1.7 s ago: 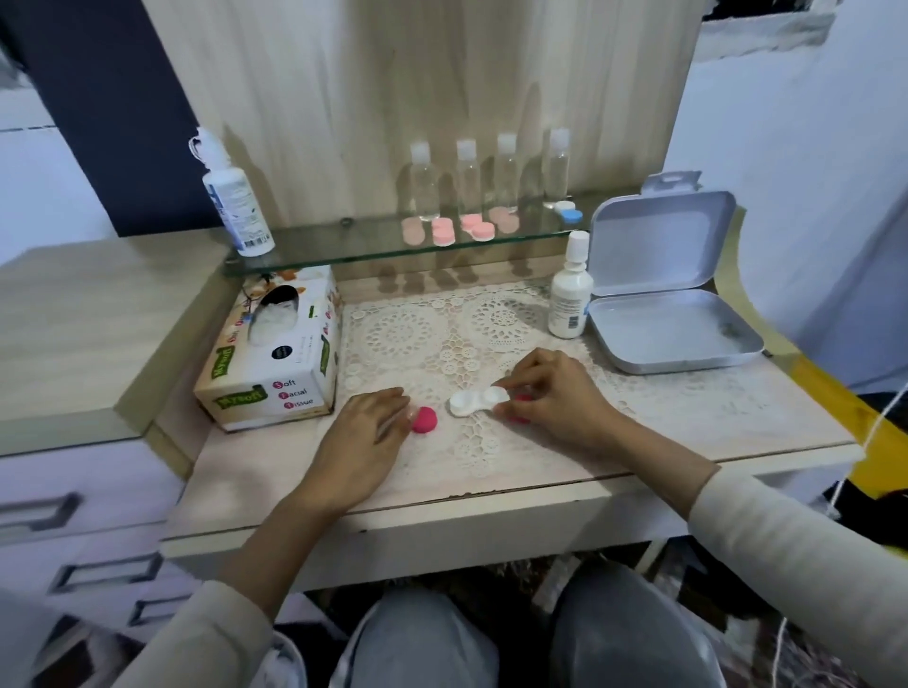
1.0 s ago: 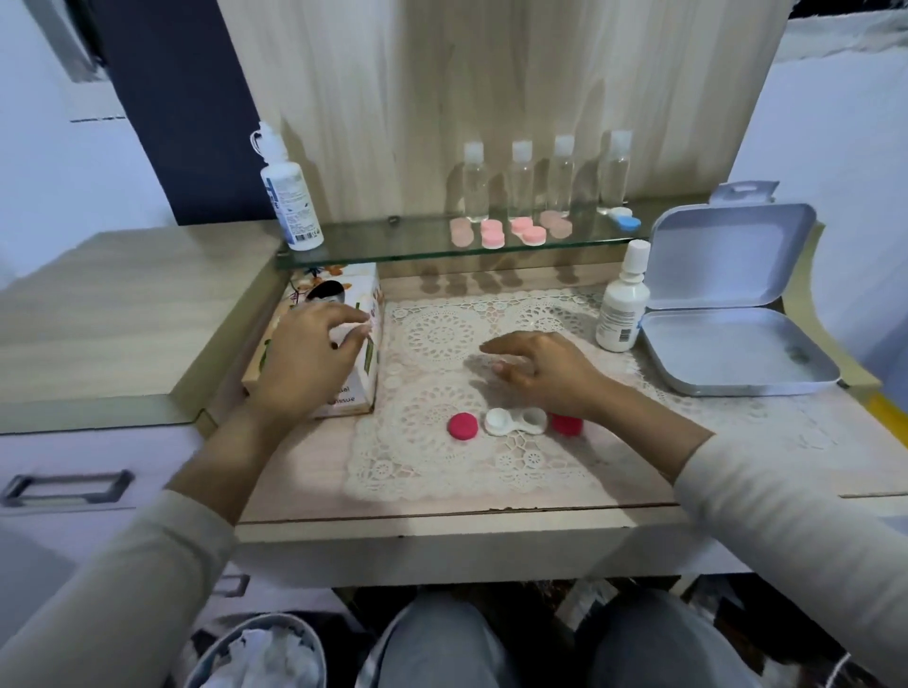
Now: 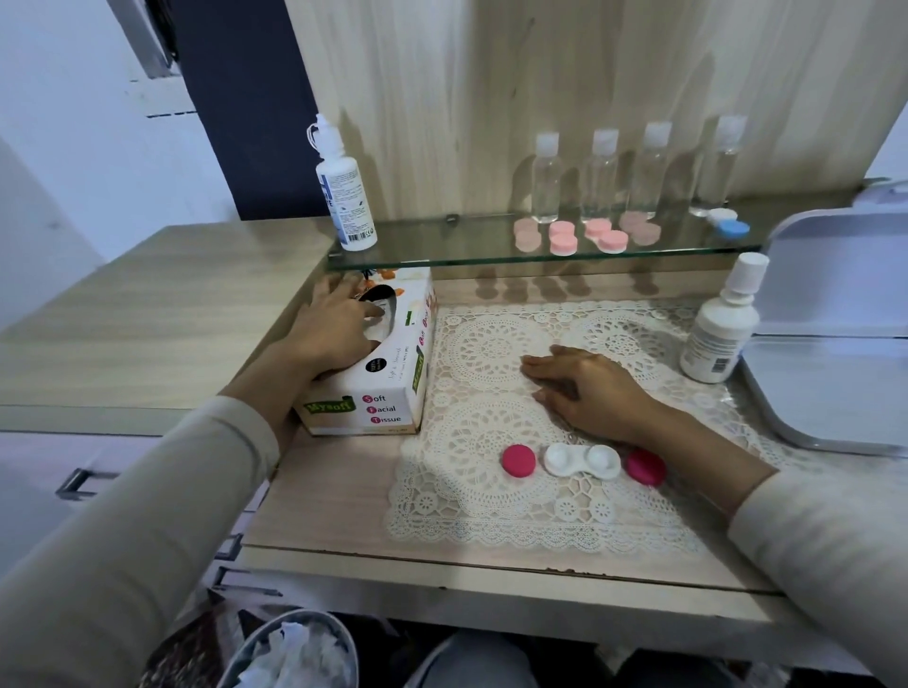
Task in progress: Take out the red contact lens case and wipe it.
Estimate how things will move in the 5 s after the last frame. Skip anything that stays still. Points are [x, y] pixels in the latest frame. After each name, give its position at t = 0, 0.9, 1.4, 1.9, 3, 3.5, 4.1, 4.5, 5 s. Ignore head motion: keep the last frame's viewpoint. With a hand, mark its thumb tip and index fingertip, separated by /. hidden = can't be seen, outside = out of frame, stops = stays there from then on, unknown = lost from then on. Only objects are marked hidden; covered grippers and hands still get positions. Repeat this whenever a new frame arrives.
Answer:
white tissue: [380, 321] [367, 317] [399, 289] [548, 435] [606, 490] [587, 505] [566, 476] [522, 484] [573, 468]
white contact lens case base: [582, 461] [582, 461] [582, 461] [582, 461] [582, 461] [582, 461] [582, 461] [580, 454] [608, 451]
left hand: [380, 338]/[386, 311] [365, 292]/[365, 290] [410, 234]/[411, 222] [547, 362]/[551, 357] [557, 422]/[565, 431] [590, 449]/[585, 411] [544, 456]/[554, 422] [509, 465]/[527, 441] [564, 466]/[570, 444]
right hand: [534, 389]/[518, 359] [533, 390]/[518, 357] [530, 351]/[526, 316] [562, 417]/[567, 415] [613, 419]/[628, 409] [576, 445]/[586, 430] [599, 411]/[586, 420] [585, 468]/[579, 436] [604, 462]/[606, 442]

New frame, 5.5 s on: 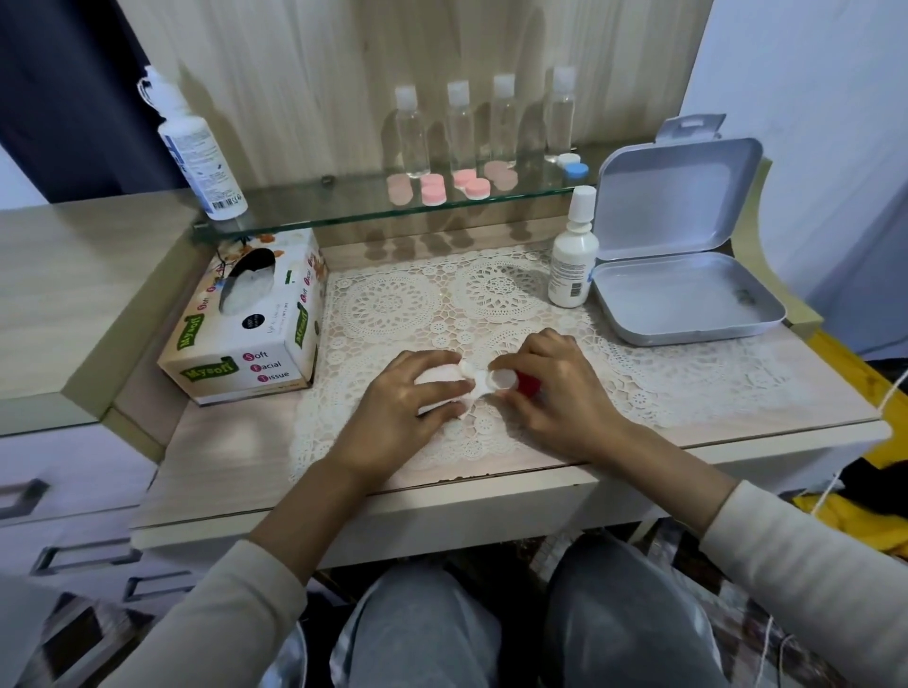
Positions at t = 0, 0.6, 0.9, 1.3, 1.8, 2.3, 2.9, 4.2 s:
white tissue: [444, 383] [444, 387] [443, 387] [442, 384] [442, 383] [440, 393] [436, 403] [539, 388]
white contact lens case base: [488, 380] [486, 379] [481, 380] [485, 383] [485, 380] [482, 383] [483, 361] [471, 376]
left hand: [465, 400]/[470, 386] [460, 394]/[460, 379] [450, 399]/[451, 384] [455, 399]/[462, 378] [455, 394]/[464, 370] [446, 403]/[452, 386] [451, 393]/[448, 378] [469, 400]/[458, 360]
right hand: [485, 390]/[489, 373] [481, 389]/[486, 367] [477, 394]/[478, 362] [479, 396]/[484, 373] [482, 389]/[488, 369] [483, 397]/[488, 371] [487, 377]/[493, 345] [525, 353]/[542, 335]

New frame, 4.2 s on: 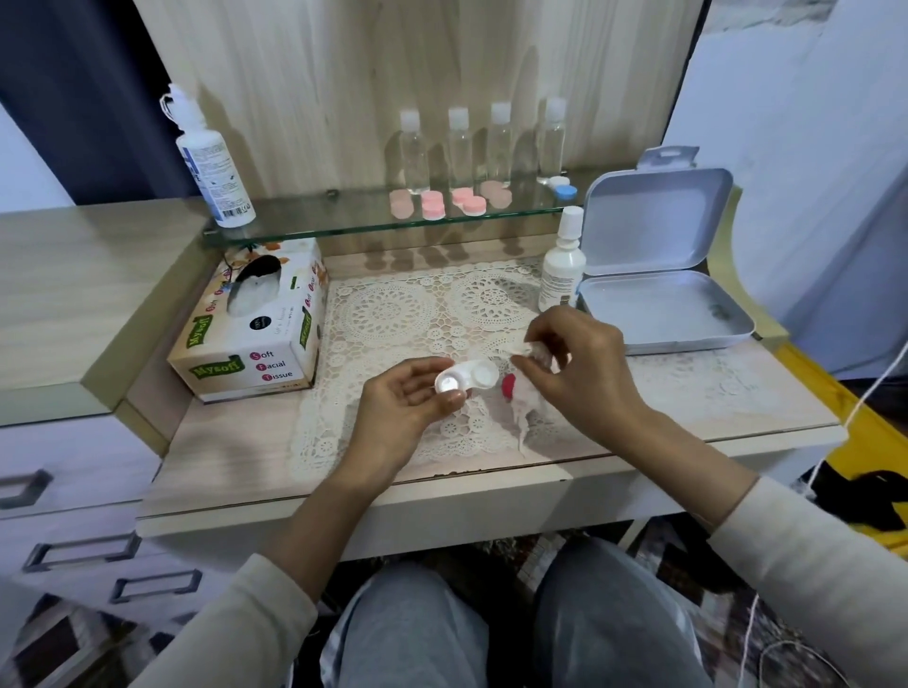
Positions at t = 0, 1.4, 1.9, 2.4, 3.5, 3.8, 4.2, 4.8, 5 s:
white tissue: [529, 390] [502, 404] [508, 399] [504, 406] [503, 405] [499, 412] [498, 411] [507, 410] [535, 373]
right hand: [517, 358]/[532, 341] [484, 406]/[478, 382] [496, 390]/[495, 379] [480, 408]/[480, 382] [474, 408]/[482, 386] [479, 420]/[482, 393] [473, 417]/[476, 386] [473, 412]/[491, 388] [495, 372]/[512, 373]

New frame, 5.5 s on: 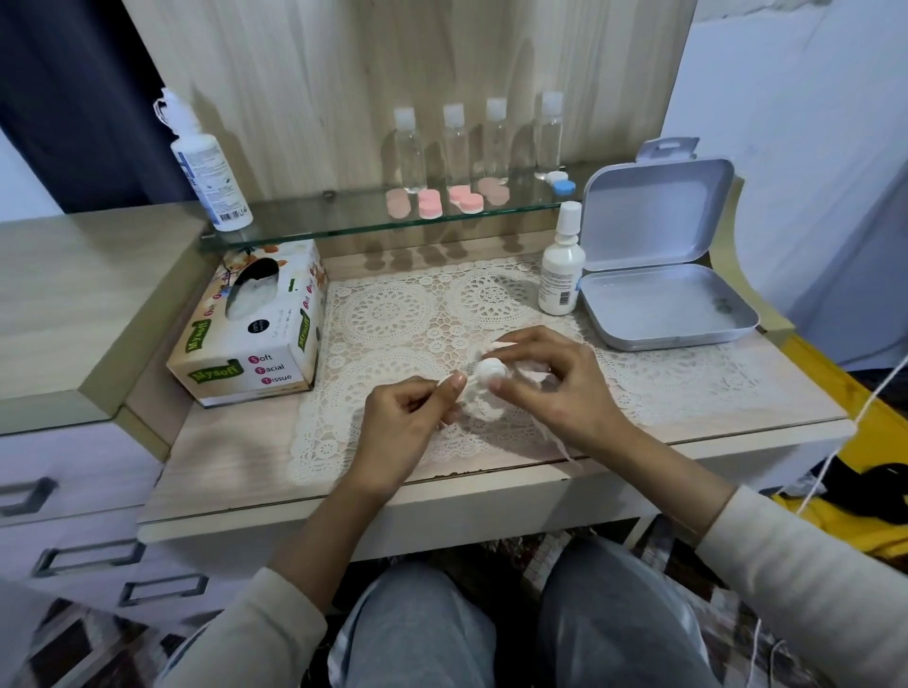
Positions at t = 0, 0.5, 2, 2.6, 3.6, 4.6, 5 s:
white tissue: [536, 380] [519, 409] [457, 429] [475, 424] [471, 423] [516, 420] [502, 426]
white contact lens case base: [487, 374] [475, 370] [470, 379] [476, 376] [488, 369] [466, 391] [468, 394]
left hand: [461, 375]/[469, 406] [488, 395]/[487, 360] [448, 381]/[458, 380] [467, 371]/[465, 378] [461, 370]/[468, 355] [457, 394]/[455, 375] [459, 399]/[456, 379]
right hand: [483, 378]/[482, 351] [490, 363]/[488, 365] [487, 372]/[489, 364] [487, 371]/[488, 369] [465, 407]/[492, 375] [495, 391]/[504, 380] [478, 396]/[483, 375]

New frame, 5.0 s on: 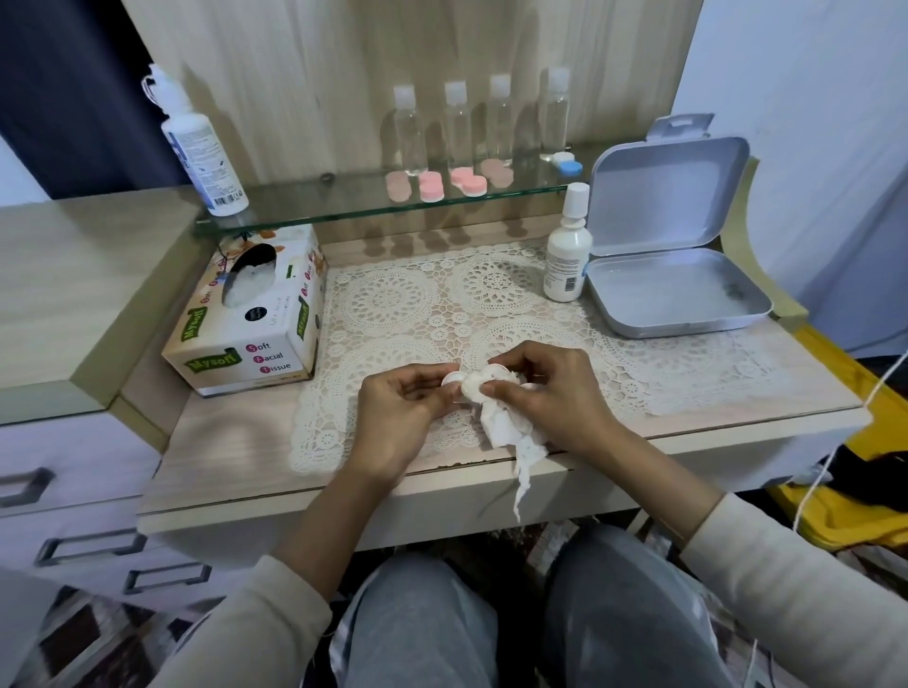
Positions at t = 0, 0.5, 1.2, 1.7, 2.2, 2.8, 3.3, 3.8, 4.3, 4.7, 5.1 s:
white tissue: [506, 416] [514, 412] [512, 395] [528, 404] [521, 420] [523, 417] [423, 439] [263, 620] [245, 648] [253, 661] [253, 661]
left hand: [462, 388]/[459, 367] [456, 382]/[459, 365] [463, 388]/[460, 367] [480, 401]/[470, 359] [463, 395]/[467, 361] [463, 384]/[461, 363] [288, 452]/[293, 428] outside outside outside outside
right hand: [482, 385]/[487, 364] [494, 379]/[489, 360] [502, 362]/[501, 373] [513, 372]/[515, 357] [502, 373]/[493, 358] [501, 370]/[506, 369] [396, 455]/[383, 439] [190, 660]/[183, 654] [185, 656]/[188, 648] [186, 642]/[197, 635] [167, 676]/[185, 671]

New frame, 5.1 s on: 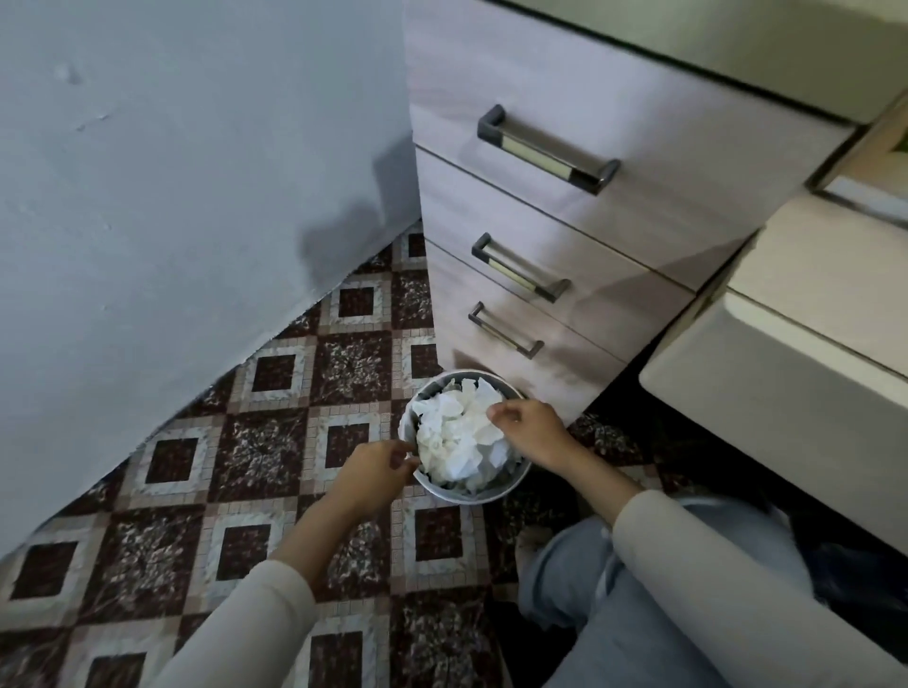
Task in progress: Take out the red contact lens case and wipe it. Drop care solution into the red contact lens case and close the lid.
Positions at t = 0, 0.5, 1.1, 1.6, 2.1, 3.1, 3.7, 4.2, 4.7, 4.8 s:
left hand: [417, 451]/[413, 444] [518, 419]/[519, 398] outside outside outside outside unknown
right hand: [487, 408]/[488, 412] [590, 447]/[574, 423] outside outside outside outside outside outside outside outside

